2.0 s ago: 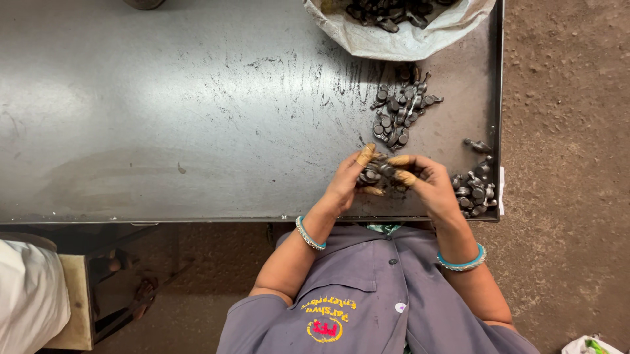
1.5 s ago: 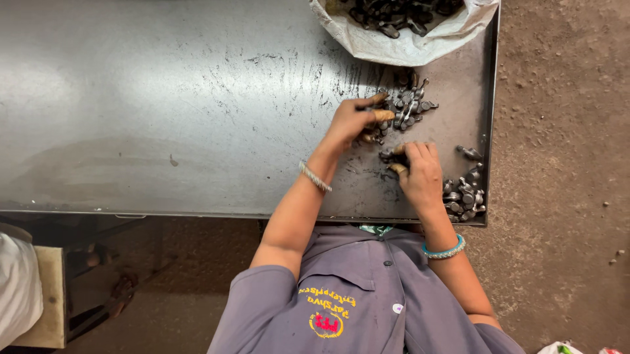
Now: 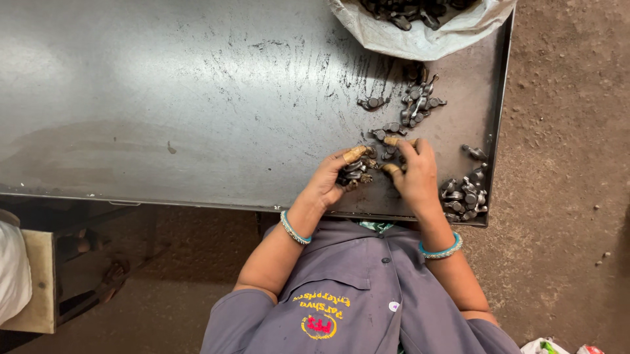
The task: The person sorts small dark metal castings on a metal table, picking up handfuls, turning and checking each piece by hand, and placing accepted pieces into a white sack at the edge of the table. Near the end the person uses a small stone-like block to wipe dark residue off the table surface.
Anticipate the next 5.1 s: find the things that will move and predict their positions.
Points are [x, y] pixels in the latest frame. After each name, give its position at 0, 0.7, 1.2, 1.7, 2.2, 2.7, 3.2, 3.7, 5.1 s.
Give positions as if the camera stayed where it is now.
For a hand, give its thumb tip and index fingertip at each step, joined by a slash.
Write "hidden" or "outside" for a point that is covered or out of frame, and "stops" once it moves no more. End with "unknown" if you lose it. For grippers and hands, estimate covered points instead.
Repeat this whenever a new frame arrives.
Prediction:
white woven sack of castings: [421, 24] [421, 24] [421, 24] [421, 24] [421, 24] [421, 24] [421, 24] [421, 24] outside
handful of dark metal castings: [354, 171] [351, 171] [354, 173] [355, 177] [381, 88] hidden hidden hidden hidden
small bunch of dark metal castings: [393, 155] [398, 166] [417, 170] [409, 173] [411, 177] [474, 174] [565, 210] hidden hidden
left hand: [355, 151]/[364, 149] [352, 153]/[361, 150] [356, 154]/[365, 152] [358, 158]/[369, 155] [378, 56]/[386, 64] [386, 76]/[376, 72] [373, 45]/[358, 51] [353, 103]/[357, 98] outside
right hand: [388, 166]/[390, 141] [393, 171]/[407, 155] [428, 174]/[427, 161] [410, 183]/[421, 166] [420, 183]/[420, 160] [479, 180]/[486, 163] [561, 206]/[587, 199] [502, 160]/[521, 147] [398, 60]/[403, 26]

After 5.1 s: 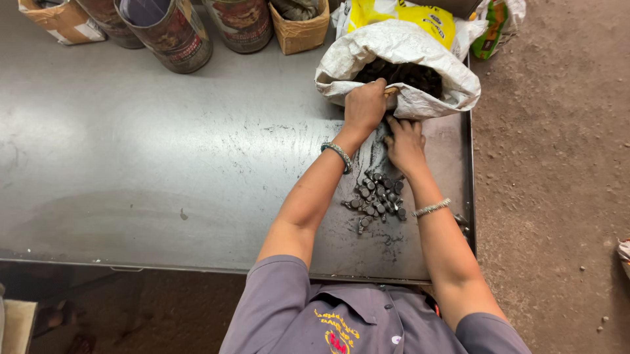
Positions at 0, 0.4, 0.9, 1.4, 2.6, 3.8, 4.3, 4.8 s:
white woven sack of castings: [398, 67] [409, 117] stops
handful of dark metal castings: hidden hidden hidden [347, 230] [347, 236] [339, 223] [343, 217] [361, 237]
left hand: [386, 86]/[383, 87] [377, 142]/[375, 129] [346, 230]/[339, 198] [356, 235]/[353, 219] [349, 222]/[357, 227] [350, 213]/[352, 206] [351, 220]/[347, 202] [354, 211]/[370, 221]
right hand: [385, 136]/[387, 110] [409, 183]/[412, 164] [385, 252]/[400, 230] [394, 245]/[403, 233] [393, 229]/[401, 217] [366, 220]/[369, 199] [385, 220]/[386, 210] [388, 232]/[385, 216]

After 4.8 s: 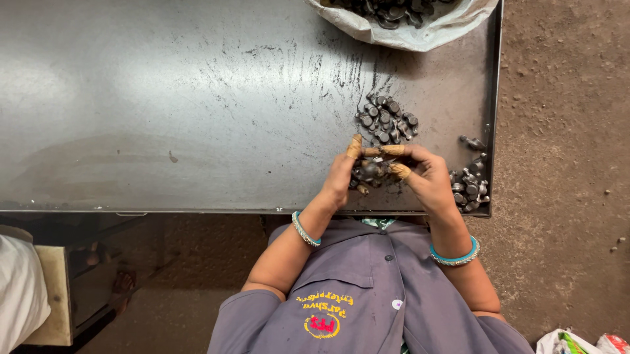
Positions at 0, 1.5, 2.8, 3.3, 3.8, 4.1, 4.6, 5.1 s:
handful of dark metal castings: [365, 173] [347, 163] [346, 152] [351, 127] [363, 160] [363, 174] [353, 171] [359, 173]
left hand: [357, 146]/[375, 156] [342, 135]/[361, 144] [354, 138]/[357, 131] [366, 123]/[359, 112] [379, 149]/[384, 149] [365, 147]/[380, 152] [351, 147]/[364, 146] [358, 151]/[367, 155]
right hand: [393, 166]/[390, 150] [397, 167]/[382, 150] [382, 148]/[375, 132] [417, 158]/[422, 148] [418, 162]/[417, 154] [400, 151]/[401, 125] [396, 171]/[400, 153] [414, 160]/[409, 151]

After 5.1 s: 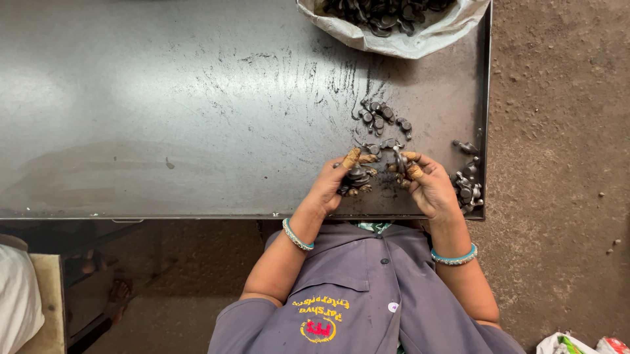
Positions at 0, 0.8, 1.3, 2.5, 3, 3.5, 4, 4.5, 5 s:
pile of dark metal castings: [382, 118] [382, 118] [382, 118] [382, 118] [382, 111] [380, 118] [381, 127] [379, 136] [364, 135]
handful of dark metal castings: [355, 178] outside hidden hidden hidden hidden hidden hidden hidden
small bunch of dark metal castings: [401, 165] [391, 156] [394, 149] [387, 172] [524, 187] [547, 208] hidden hidden hidden
small bunch of dark metal castings: hidden hidden hidden hidden hidden hidden hidden [405, 134] [394, 160]
left hand: [354, 156]/[363, 159] outside [388, 154]/[378, 121] [369, 165]/[364, 153] [371, 120]/[373, 100] [356, 119]/[364, 110] [367, 128]/[375, 119] [369, 142]/[379, 124] [377, 165]/[379, 152]
right hand: [409, 164]/[404, 155] [389, 165]/[386, 143] [395, 153]/[399, 141] [394, 175]/[393, 160] [524, 176]/[534, 175] [541, 193]/[554, 192] [403, 145]/[409, 122] [414, 150]/[406, 140] [406, 161]/[405, 150]

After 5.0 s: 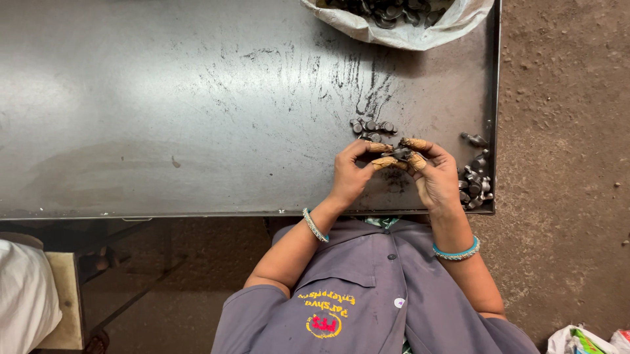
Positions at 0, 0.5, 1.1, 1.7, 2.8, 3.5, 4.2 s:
small bunch of dark metal castings: [401, 154] [396, 160] [397, 126] [398, 142] [396, 165] [572, 192] hidden
left hand: [383, 159]/[385, 146] [380, 164]/[380, 155] [336, 139]/[347, 141] [340, 135]/[352, 134] [383, 157]/[386, 155] [352, 145]/[340, 119] [359, 154]/[355, 125]
right hand: [413, 155]/[412, 144] [407, 158]/[404, 150] [397, 131]/[395, 114] [412, 146]/[411, 130] [399, 170]/[401, 152] [570, 179]/[587, 181] [406, 151]/[395, 133]

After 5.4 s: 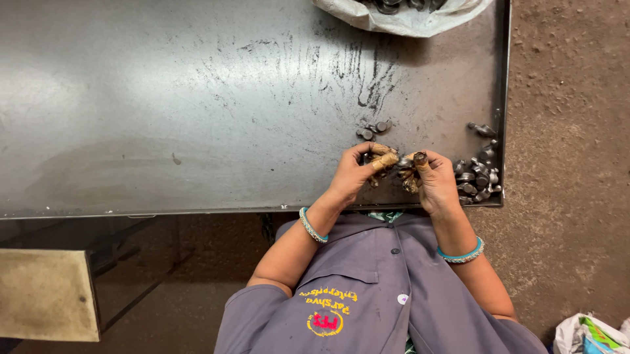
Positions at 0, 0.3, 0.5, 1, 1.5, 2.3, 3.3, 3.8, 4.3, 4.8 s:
handful of dark metal castings: [372, 163] [359, 167] [352, 157] [363, 146] [368, 159] [359, 154] [336, 150] [342, 158] [354, 165] [371, 158]
small bunch of dark metal castings: [407, 167] [407, 148] [409, 147] [415, 147] [398, 154] [390, 142] [374, 161] [396, 159] [398, 160] [403, 159]
left hand: [388, 155]/[392, 151] [360, 140]/[369, 145] [361, 145]/[364, 135] [375, 146]/[375, 130] [358, 135]/[376, 142] [381, 154]/[372, 150] [329, 121]/[340, 132] [341, 133]/[349, 139] [354, 138]/[364, 147] [367, 126]/[381, 136]
right hand: [421, 156]/[409, 159] [389, 150]/[390, 135] [383, 135]/[379, 115] [425, 142]/[417, 136] [394, 156]/[391, 143] [399, 143]/[401, 131] [368, 173]/[373, 152] [410, 149]/[401, 144] [410, 147]/[399, 145] [397, 154]/[397, 141]

